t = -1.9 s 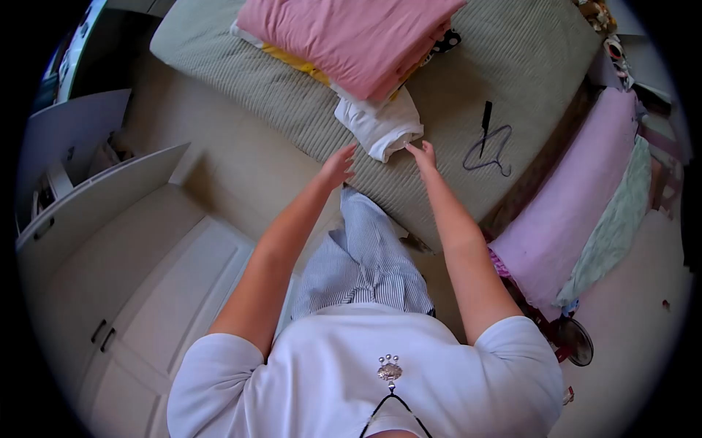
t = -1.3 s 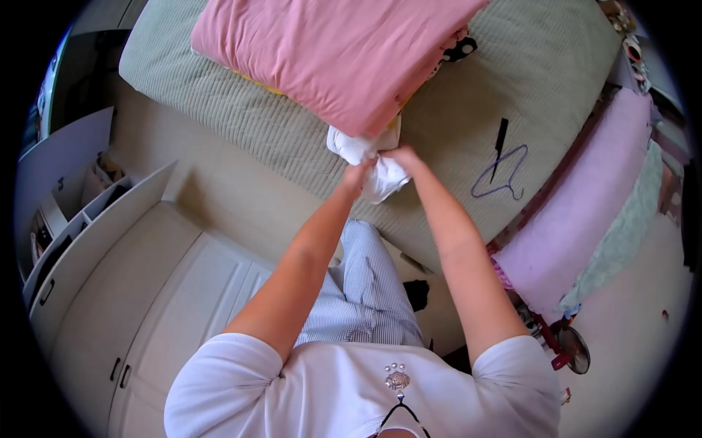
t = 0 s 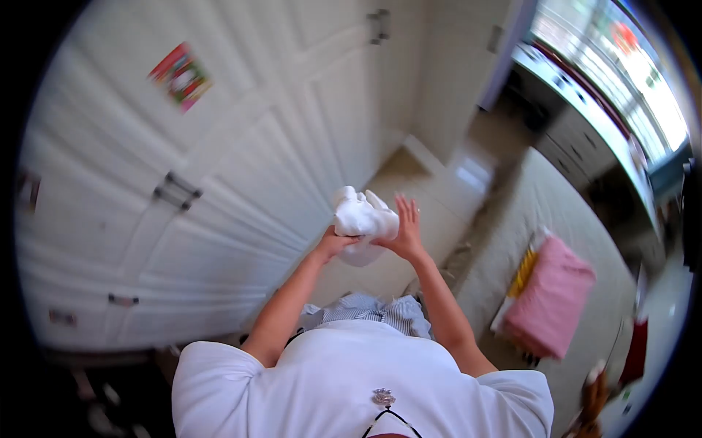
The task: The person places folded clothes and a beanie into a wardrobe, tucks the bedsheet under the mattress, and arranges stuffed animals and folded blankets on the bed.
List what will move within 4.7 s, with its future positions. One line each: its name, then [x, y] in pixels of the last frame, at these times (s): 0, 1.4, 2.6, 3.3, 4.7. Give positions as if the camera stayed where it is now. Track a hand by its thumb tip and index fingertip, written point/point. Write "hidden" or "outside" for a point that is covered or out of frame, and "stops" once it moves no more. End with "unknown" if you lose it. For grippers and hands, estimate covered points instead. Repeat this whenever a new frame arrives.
folded white garment: [362, 221] [262, 255] [213, 345] [149, 213] [162, 220]
white wardrobe door with black handle: [137, 224] [126, 249] [126, 338] [111, 346] [111, 346]
left hand: [362, 239]/[359, 228] [175, 245]/[187, 244] [218, 380]/[227, 369] [138, 227]/[142, 221] [189, 293]/[176, 286]
right hand: [375, 241]/[399, 197] [262, 249]/[269, 241] [211, 343]/[213, 333] [143, 200]/[151, 189] [192, 291]/[183, 279]

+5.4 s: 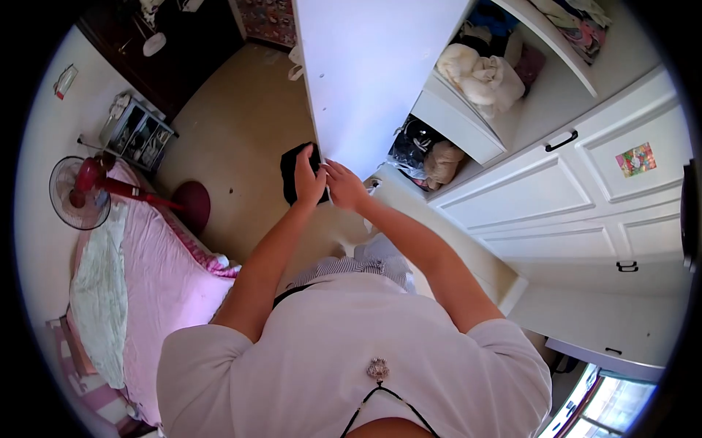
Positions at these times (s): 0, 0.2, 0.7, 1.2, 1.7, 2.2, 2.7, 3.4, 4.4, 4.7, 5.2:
white wardrobe door with black handle: [367, 77] [368, 84] [396, 104] [494, 132] [494, 132] [494, 132] hidden hidden hidden hidden hidden
left hand: [319, 166]/[311, 147] [326, 155]/[316, 135] [382, 195]/[368, 159] [448, 234]/[458, 208] [481, 313]/[498, 302] [483, 359]/[493, 359] [525, 364]/[533, 367] [556, 383]/[563, 384] [562, 415]/[564, 418] [567, 418]/[566, 420] [559, 429]/[557, 432]
right hand: [335, 188]/[323, 172] [328, 180]/[317, 165] [347, 199]/[340, 180] [442, 230]/[452, 212] [475, 313]/[488, 308] [480, 359]/[485, 364] [523, 369]/[522, 374] [547, 398]/[546, 402] [545, 428]/[546, 429] [556, 428]/[557, 428] [545, 437]/[546, 436]

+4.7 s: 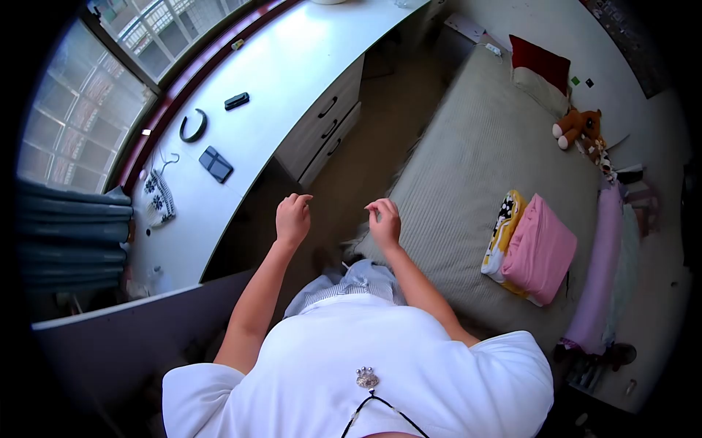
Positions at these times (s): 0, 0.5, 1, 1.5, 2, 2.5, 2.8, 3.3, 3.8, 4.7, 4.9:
left hand: [306, 210]/[310, 202] [317, 161]/[324, 155] [401, 75]/[409, 73] [412, 41]/[418, 40] [432, 20]/[437, 20] [462, 17]/[466, 17] [464, 13]/[468, 14] [471, 3]/[475, 4] [486, 10]/[488, 12] [470, 27]/[471, 24] [468, 27]/[470, 24]
right hand: [371, 210]/[371, 211] [384, 174]/[382, 175] [439, 95]/[440, 93] [434, 54]/[438, 53] [443, 27]/[445, 28] [475, 23]/[476, 23] [474, 19]/[475, 20] [476, 6]/[477, 7] [490, 16]/[491, 17] [476, 30]/[485, 35] [475, 31]/[484, 35]

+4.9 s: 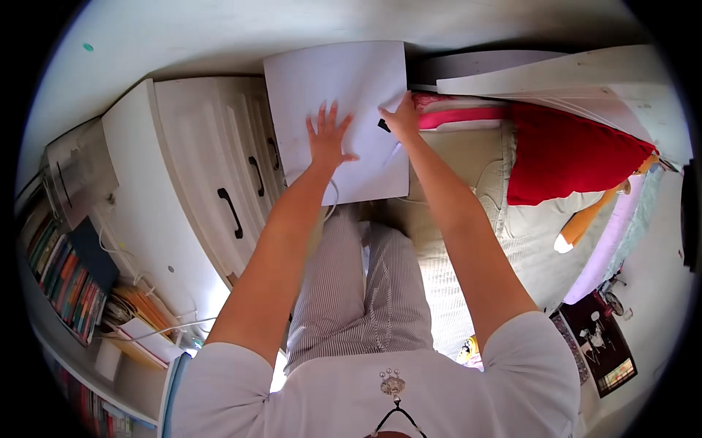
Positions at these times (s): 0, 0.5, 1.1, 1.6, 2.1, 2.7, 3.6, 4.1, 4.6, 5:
white nightstand: [340, 120] [319, 122] [323, 120] [328, 133] stops
white power strip with charger and cable: [461, 202] [461, 202] [461, 202] [461, 202] [461, 202] [461, 202] [461, 202] [461, 202] [461, 192] [456, 188]
green ribbed bedsheet: [526, 252] [526, 252] [526, 252] [532, 287] [528, 280] [530, 267] [506, 274] [500, 283] [492, 284] [492, 284]
left hand: [354, 160]/[351, 113] [335, 167]/[327, 121] [420, 143]/[400, 151] [456, 154]/[457, 117] [466, 161]/[462, 147] [492, 149]/[495, 144] [477, 139]/[484, 123] [448, 130]/[451, 115] [452, 178]/[466, 157] [451, 203]/[447, 183]
right hand: [378, 108]/[411, 90] [355, 116]/[388, 92] [407, 179]/[411, 173] [469, 153]/[461, 156] [485, 139]/[474, 156] [511, 137]/[505, 150] [457, 110]/[441, 108] [460, 121]/[457, 125] [461, 198]/[458, 207] [477, 201]/[466, 199]

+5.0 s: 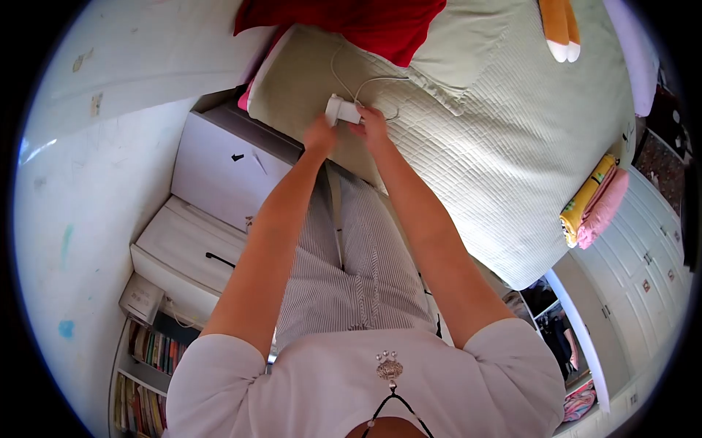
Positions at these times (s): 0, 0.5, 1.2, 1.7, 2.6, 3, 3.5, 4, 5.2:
white power strip with charger and cable: [341, 111] [264, 171] [232, 218] [242, 214] stops
green ribbed bedsheet: [505, 159] [505, 159] [505, 159] [505, 159] [505, 159] [535, 147] [524, 156] [495, 150] [496, 151]
left hand: [340, 129]/[324, 118] [273, 186]/[261, 183] [223, 225]/[230, 220] [276, 187]/[260, 167] [244, 205]/[240, 209] [307, 123]/[301, 110] [284, 105]/[279, 91] [292, 58]/[288, 46] [275, 48]/[274, 45]
right hand: [360, 104]/[362, 108] [272, 171]/[278, 170] [230, 229]/[231, 207] [276, 152]/[285, 131] [348, 169]/[344, 161] [337, 142]/[334, 132] [320, 113]/[324, 118] [284, 42]/[291, 65] [279, 46]/[284, 48]

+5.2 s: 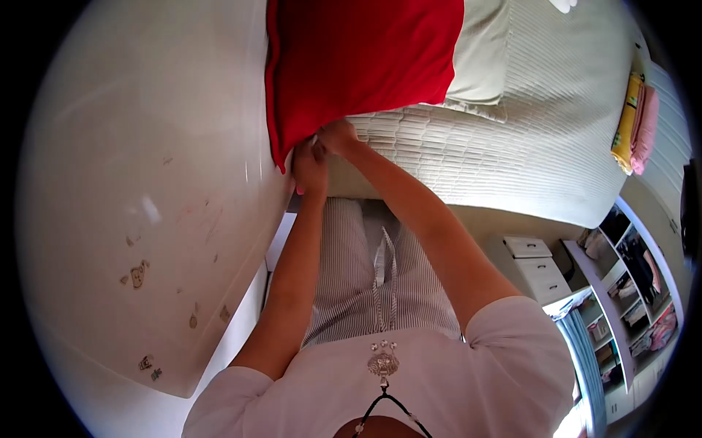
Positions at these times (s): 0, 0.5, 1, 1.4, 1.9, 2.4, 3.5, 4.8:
green ribbed bedsheet: [543, 137] [553, 148] [564, 158] [550, 155] [539, 156] [535, 153] [536, 156] [623, 252]
left hand: [317, 144]/[314, 140] [344, 171]/[335, 160] [333, 171]/[314, 195] [316, 174]/[328, 179] [317, 188]/[316, 194] [336, 181]/[326, 179] [298, 178]/[290, 180] [551, 283]/[572, 280]
right hand: [314, 131]/[319, 128] [321, 150]/[319, 139] [393, 197]/[390, 189] [375, 177]/[377, 197] [377, 175]/[379, 185] [316, 157]/[333, 169] [299, 186]/[297, 174] [555, 280]/[567, 271]

